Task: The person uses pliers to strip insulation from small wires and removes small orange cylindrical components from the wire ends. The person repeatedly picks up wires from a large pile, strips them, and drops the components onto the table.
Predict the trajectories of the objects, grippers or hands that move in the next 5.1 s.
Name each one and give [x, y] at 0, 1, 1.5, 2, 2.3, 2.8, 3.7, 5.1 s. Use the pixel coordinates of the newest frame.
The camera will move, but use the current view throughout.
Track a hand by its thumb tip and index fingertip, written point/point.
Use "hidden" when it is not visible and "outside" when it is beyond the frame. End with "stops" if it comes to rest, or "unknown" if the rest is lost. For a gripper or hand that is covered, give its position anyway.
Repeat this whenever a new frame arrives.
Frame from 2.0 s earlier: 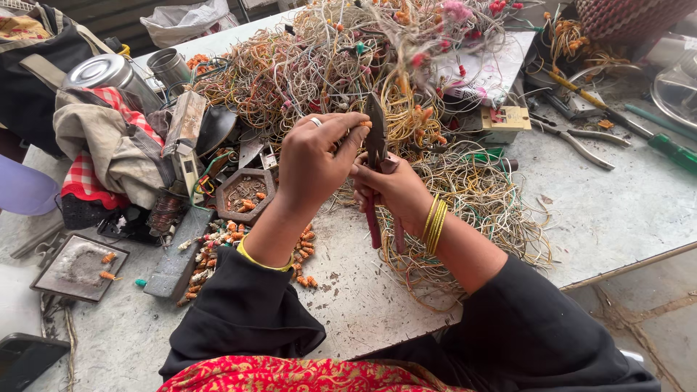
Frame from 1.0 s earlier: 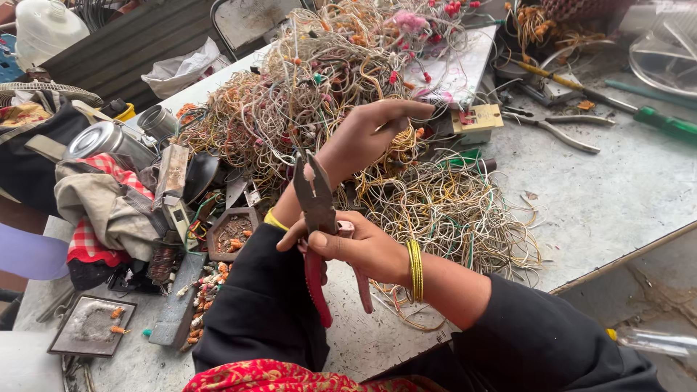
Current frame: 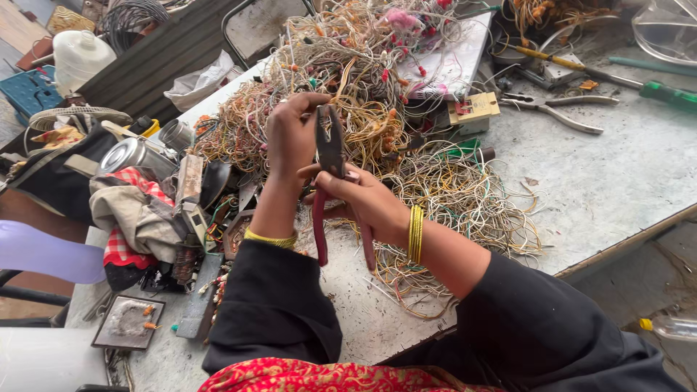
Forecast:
red-handled pliers: [334, 177] [333, 196] [336, 197] [319, 219] [318, 213] [331, 199] [338, 192] [336, 197]
yellow wire with orange tip: hidden hidden hidden hidden hidden hidden [308, 122] [309, 146]
left hand: [328, 105]/[327, 101] [303, 181]/[297, 172] [303, 183]/[298, 173] [249, 239]/[250, 220] [309, 168]/[314, 153] [397, 141]/[378, 128] [289, 154]/[287, 143] [299, 183]/[297, 169]
right hand: [325, 177]/[307, 175] [318, 206]/[318, 197] [315, 203]/[323, 199] [302, 232]/[301, 230] [305, 221]/[294, 227] [318, 198]/[298, 205] [323, 193]/[325, 187] [313, 204]/[322, 202]

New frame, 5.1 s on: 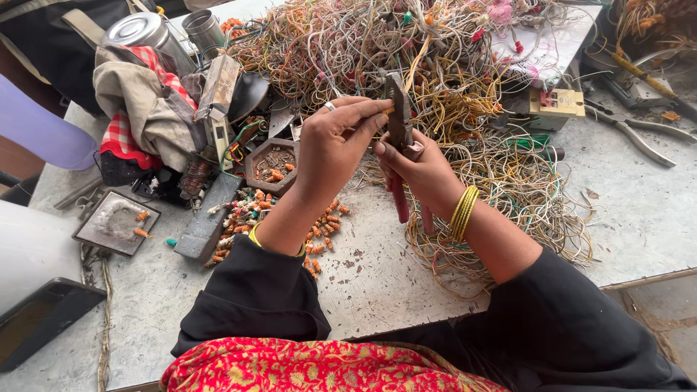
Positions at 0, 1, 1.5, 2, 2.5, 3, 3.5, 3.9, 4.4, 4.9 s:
red-handled pliers: [403, 147] [384, 174] [381, 191] [403, 163] [398, 156] [386, 165] [403, 157] [405, 152] stops
left hand: [383, 118]/[385, 101] [365, 125]/[368, 120] [405, 89]/[425, 84] [411, 96]/[416, 80] [396, 62]/[392, 51] [361, 85]/[366, 61] [386, 113]/[395, 96] [392, 113]/[393, 98] [392, 114]/[389, 100] [398, 115]/[395, 100]
right hand: [379, 147]/[383, 148] [361, 183]/[355, 175] [363, 208]/[349, 190] [388, 165]/[369, 162] [386, 153]/[374, 146] [370, 170]/[361, 157] [390, 154]/[380, 144] [393, 153]/[384, 143] [394, 149]/[384, 143] [392, 151]/[388, 147]

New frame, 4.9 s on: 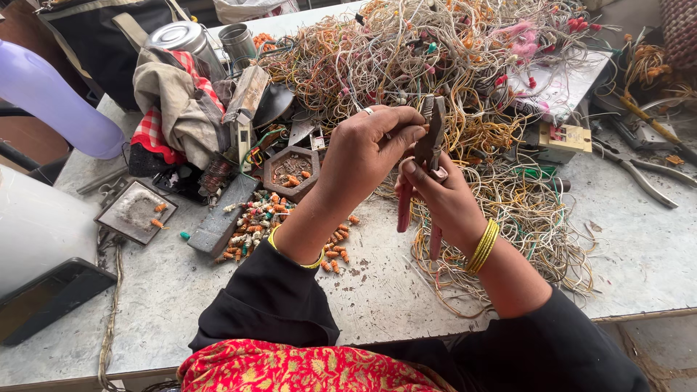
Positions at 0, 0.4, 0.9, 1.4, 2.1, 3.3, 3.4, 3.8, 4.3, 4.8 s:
red-handled pliers: [426, 167] [427, 170] [427, 168] [437, 168] [501, 140] [556, 124] [553, 123] [531, 125] [430, 159] [434, 167]
left hand: [420, 131]/[418, 117] [424, 133]/[422, 120] [427, 133]/[427, 120] [433, 142]/[433, 121] [347, 163]/[341, 139] [443, 134]/[448, 127] [441, 133]/[446, 130] [442, 114]/[442, 114] [424, 77]/[419, 74] [437, 85]/[428, 80]
right hand: [409, 165]/[405, 161] [409, 163]/[404, 160] [407, 168]/[390, 167] [405, 165]/[401, 176] [542, 110]/[494, 119] [551, 114]/[552, 97] [546, 117]/[547, 95] [504, 130]/[504, 93] [421, 178]/[402, 149] [424, 168]/[409, 158]

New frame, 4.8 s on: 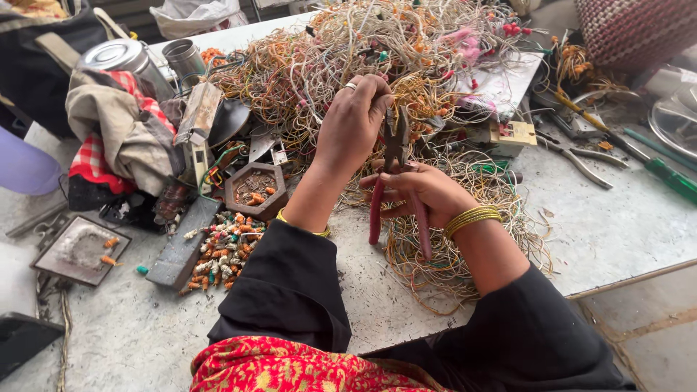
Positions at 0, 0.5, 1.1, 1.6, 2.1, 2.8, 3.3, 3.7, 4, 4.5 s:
red-handled pliers: [396, 174] [405, 165] [406, 170] [408, 167] [407, 158] [409, 161] [395, 152] [387, 153] [380, 166] [390, 156]
left hand: [391, 97]/[382, 93] [401, 109]/[393, 106] [393, 104]/[389, 100] [399, 118]/[398, 113] [403, 115]/[397, 111] [408, 117]/[397, 107] [381, 101]/[375, 106] [370, 97]/[366, 96] [367, 96]/[366, 92] [382, 103]/[370, 106]
right hand: [387, 177]/[372, 168] [393, 163]/[376, 155] [397, 169]/[375, 170] [397, 160]/[382, 165] [392, 144]/[384, 158] [391, 151]/[394, 163] [389, 163]/[390, 149] [390, 157]/[384, 153] [386, 167]/[375, 170] [393, 153]/[382, 152]

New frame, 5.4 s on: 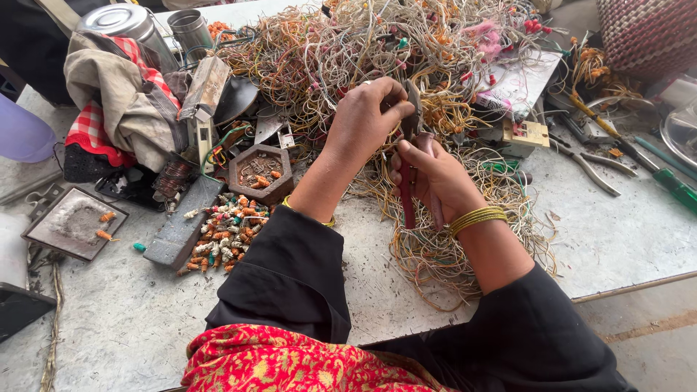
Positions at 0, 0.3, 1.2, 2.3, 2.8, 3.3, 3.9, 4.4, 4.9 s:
red-handled pliers: [415, 144] [416, 144] [425, 142] [384, 176] [403, 156] [407, 152] [398, 154] [412, 148] [414, 147]
left hand: [409, 105]/[399, 101] [412, 95]/[402, 95] [369, 94]/[378, 85] [408, 121]/[417, 104] [425, 127]/[413, 115] [419, 126]/[417, 103] [398, 76]/[401, 62] [415, 99]/[415, 87] [410, 104]/[409, 93]
right hand: [403, 142]/[401, 148] [401, 149]/[398, 144] [424, 148]/[393, 128] [385, 188]/[357, 171] [406, 164]/[378, 148] [409, 154]/[386, 139] [396, 155]/[381, 139] [407, 150]/[399, 142] [407, 147]/[396, 135]

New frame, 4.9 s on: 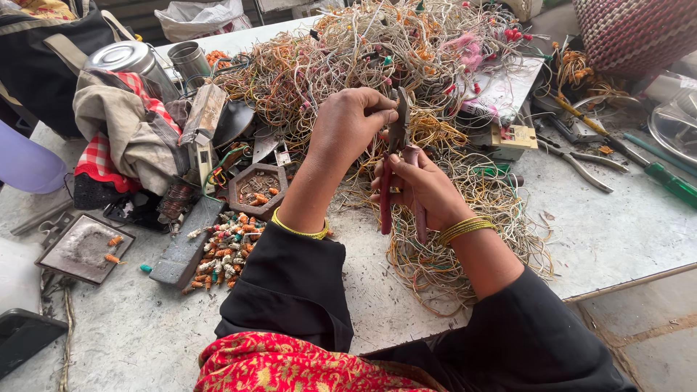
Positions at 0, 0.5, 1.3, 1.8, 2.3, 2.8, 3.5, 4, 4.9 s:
red-handled pliers: [401, 156] [405, 156] [420, 151] [408, 158] [418, 162] [415, 163] [364, 189] [356, 195] [344, 188]
bunch of yellow wires with orange components: hidden hidden [441, 138] [441, 138] [441, 138] [445, 144] [389, 133] [383, 145] [368, 149]
left hand: [394, 116]/[393, 106] [390, 112]/[388, 105] [381, 118]/[387, 111] [391, 137]/[391, 130] [437, 116]/[455, 108] [433, 120]/[449, 126] [339, 128]/[338, 118] [331, 154]/[334, 144] [318, 157]/[320, 147]
right hand: [394, 156]/[384, 145] [391, 155]/[379, 148] [422, 142]/[397, 134] [406, 161]/[378, 148] [414, 168]/[384, 155] [411, 169]/[383, 157] [361, 193]/[351, 192] [353, 201]/[348, 198] [330, 192]/[321, 187]

